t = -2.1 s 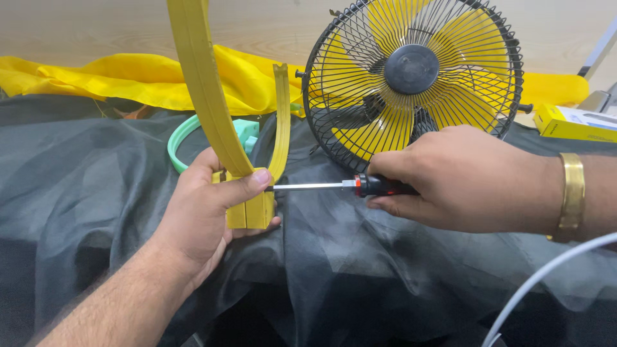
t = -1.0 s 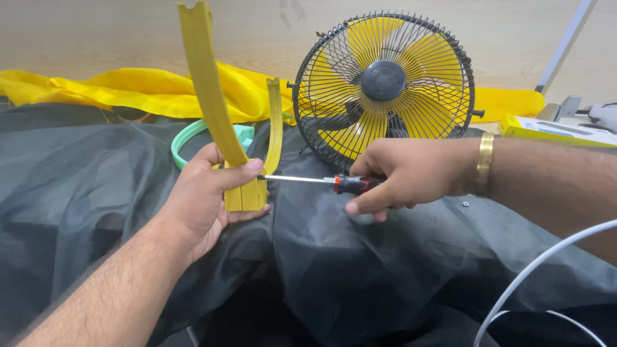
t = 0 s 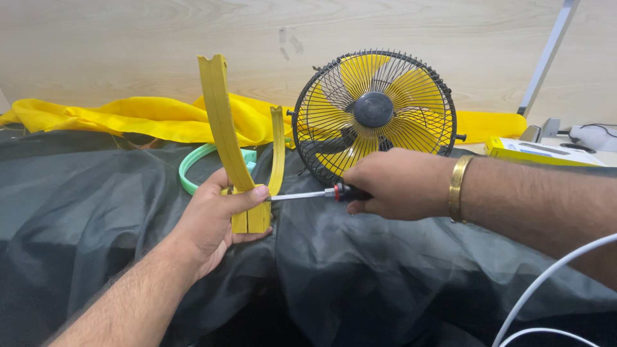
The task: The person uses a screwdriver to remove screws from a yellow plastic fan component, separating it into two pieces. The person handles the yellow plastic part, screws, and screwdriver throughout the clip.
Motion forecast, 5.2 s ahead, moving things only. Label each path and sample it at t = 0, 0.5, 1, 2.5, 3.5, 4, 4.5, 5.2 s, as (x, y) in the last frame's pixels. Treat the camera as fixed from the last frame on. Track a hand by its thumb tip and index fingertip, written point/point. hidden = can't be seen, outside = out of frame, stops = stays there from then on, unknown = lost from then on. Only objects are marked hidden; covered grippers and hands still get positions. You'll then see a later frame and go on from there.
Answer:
screwdriver with black and red handle: (340, 192) (345, 208) (350, 202) (344, 210) (347, 193) (343, 191) (344, 203) (347, 195)
right hand: (348, 218)/(364, 201) (371, 220)/(360, 226) (360, 222)/(360, 202) (363, 230)/(361, 216) (358, 214)/(370, 198) (356, 215)/(363, 197) (346, 224)/(369, 222) (362, 214)/(358, 197)

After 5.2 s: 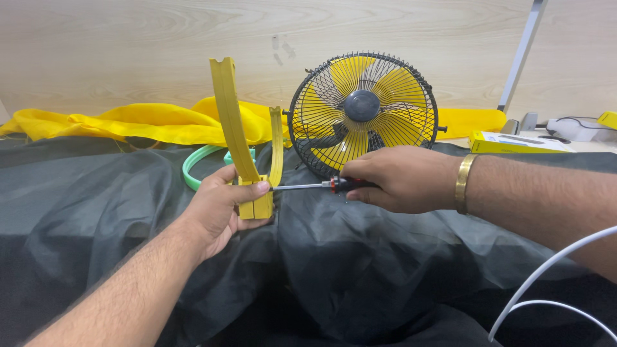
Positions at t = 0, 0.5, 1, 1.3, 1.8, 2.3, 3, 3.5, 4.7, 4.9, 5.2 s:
screwdriver with black and red handle: (336, 184) (336, 175) (339, 198) (337, 175) (340, 200) (341, 184) (340, 182) (340, 193) (342, 190) (341, 178) (342, 178)
right hand: (350, 200)/(347, 187) (349, 193)/(347, 170) (346, 208)/(346, 204) (347, 191)/(345, 172) (346, 216)/(353, 209) (349, 204)/(359, 190) (353, 200)/(351, 185) (355, 214)/(357, 201) (347, 202)/(364, 197) (351, 196)/(355, 176) (347, 196)/(351, 179)

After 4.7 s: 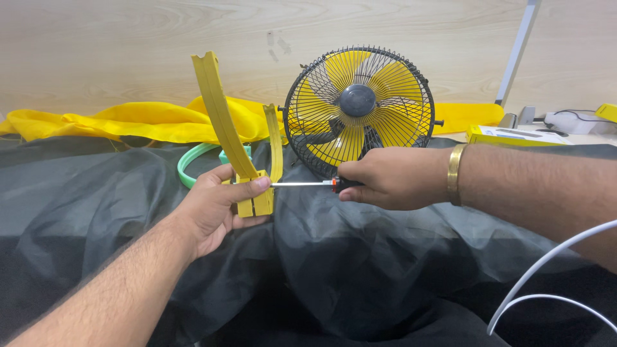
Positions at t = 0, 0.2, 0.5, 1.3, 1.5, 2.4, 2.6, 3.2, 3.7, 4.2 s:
screwdriver with black and red handle: (337, 184) (336, 173) (337, 173) (339, 172) (338, 180) (341, 187) (342, 197) (337, 177) (339, 187) (334, 162)
right hand: (342, 197)/(360, 191) (346, 191)/(350, 171) (343, 191)/(347, 173) (346, 183)/(346, 157) (356, 198)/(347, 184) (345, 205)/(354, 204) (350, 199)/(364, 215) (345, 196)/(337, 178) (349, 195)/(351, 193) (356, 170)/(350, 155)

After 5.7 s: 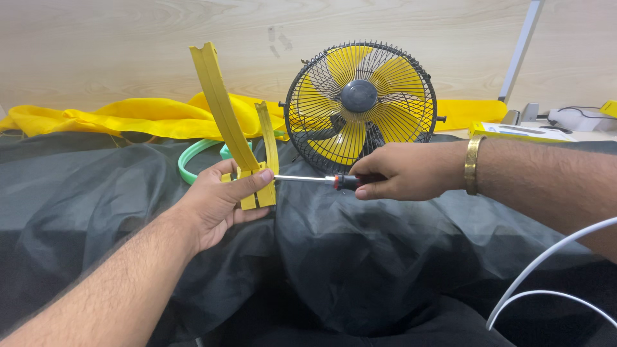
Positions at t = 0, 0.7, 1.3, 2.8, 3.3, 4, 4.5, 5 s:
screwdriver with black and red handle: (339, 181) (340, 181) (339, 161) (341, 187) (342, 176) (341, 174) (339, 176) (344, 186)
left hand: (268, 174)/(261, 167) (270, 176)/(260, 165) (271, 178)/(263, 167) (268, 173)/(266, 170) (270, 173)/(266, 170) (272, 178)/(266, 173) (269, 172)/(266, 171) (259, 187)/(267, 175)
right hand: (355, 195)/(352, 182) (347, 198)/(354, 188) (359, 175)/(350, 155) (345, 193)/(368, 207) (346, 194)/(361, 178) (345, 185)/(350, 179) (342, 192)/(345, 177) (349, 208)/(353, 196)

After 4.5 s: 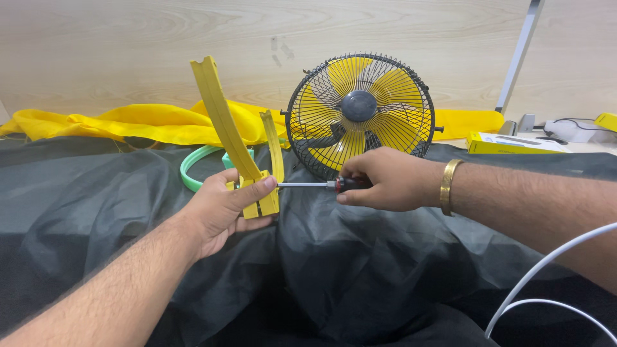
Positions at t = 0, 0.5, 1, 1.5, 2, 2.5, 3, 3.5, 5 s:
left hand: (272, 180)/(269, 179) (262, 195)/(270, 182) (269, 197)/(265, 183) (252, 191)/(268, 178) (254, 194)/(270, 181) (255, 197)/(269, 181) (256, 195)/(266, 180) (259, 198)/(268, 183) (263, 193)/(267, 180)
right hand: (343, 201)/(346, 186) (350, 216)/(354, 205) (350, 216)/(363, 201) (343, 217)/(361, 209) (342, 217)/(362, 207) (349, 186)/(372, 204) (344, 201)/(362, 174) (346, 203)/(361, 202) (352, 209)/(355, 200)

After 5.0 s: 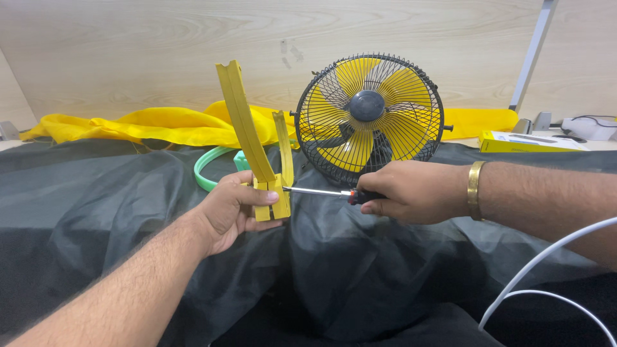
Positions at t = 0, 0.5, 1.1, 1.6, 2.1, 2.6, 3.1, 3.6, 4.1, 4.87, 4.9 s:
screwdriver with black and red handle: (355, 196) (354, 181) (355, 185) (360, 185) (361, 202) (363, 193) (359, 198) (358, 197) (356, 207) (361, 196) (360, 196)
left hand: (275, 193)/(280, 180) (276, 192)/(281, 180) (276, 194)/(281, 183) (279, 196)/(282, 184) stops
right hand: (364, 210)/(367, 201) (365, 200)/(376, 186) (366, 197)/(361, 190) (362, 204)/(376, 198) (376, 213)/(371, 211) (373, 212)/(373, 196) (364, 214)/(363, 194) (361, 206)/(362, 186) (364, 224)/(350, 207) (363, 218)/(372, 203) (366, 216)/(369, 203)

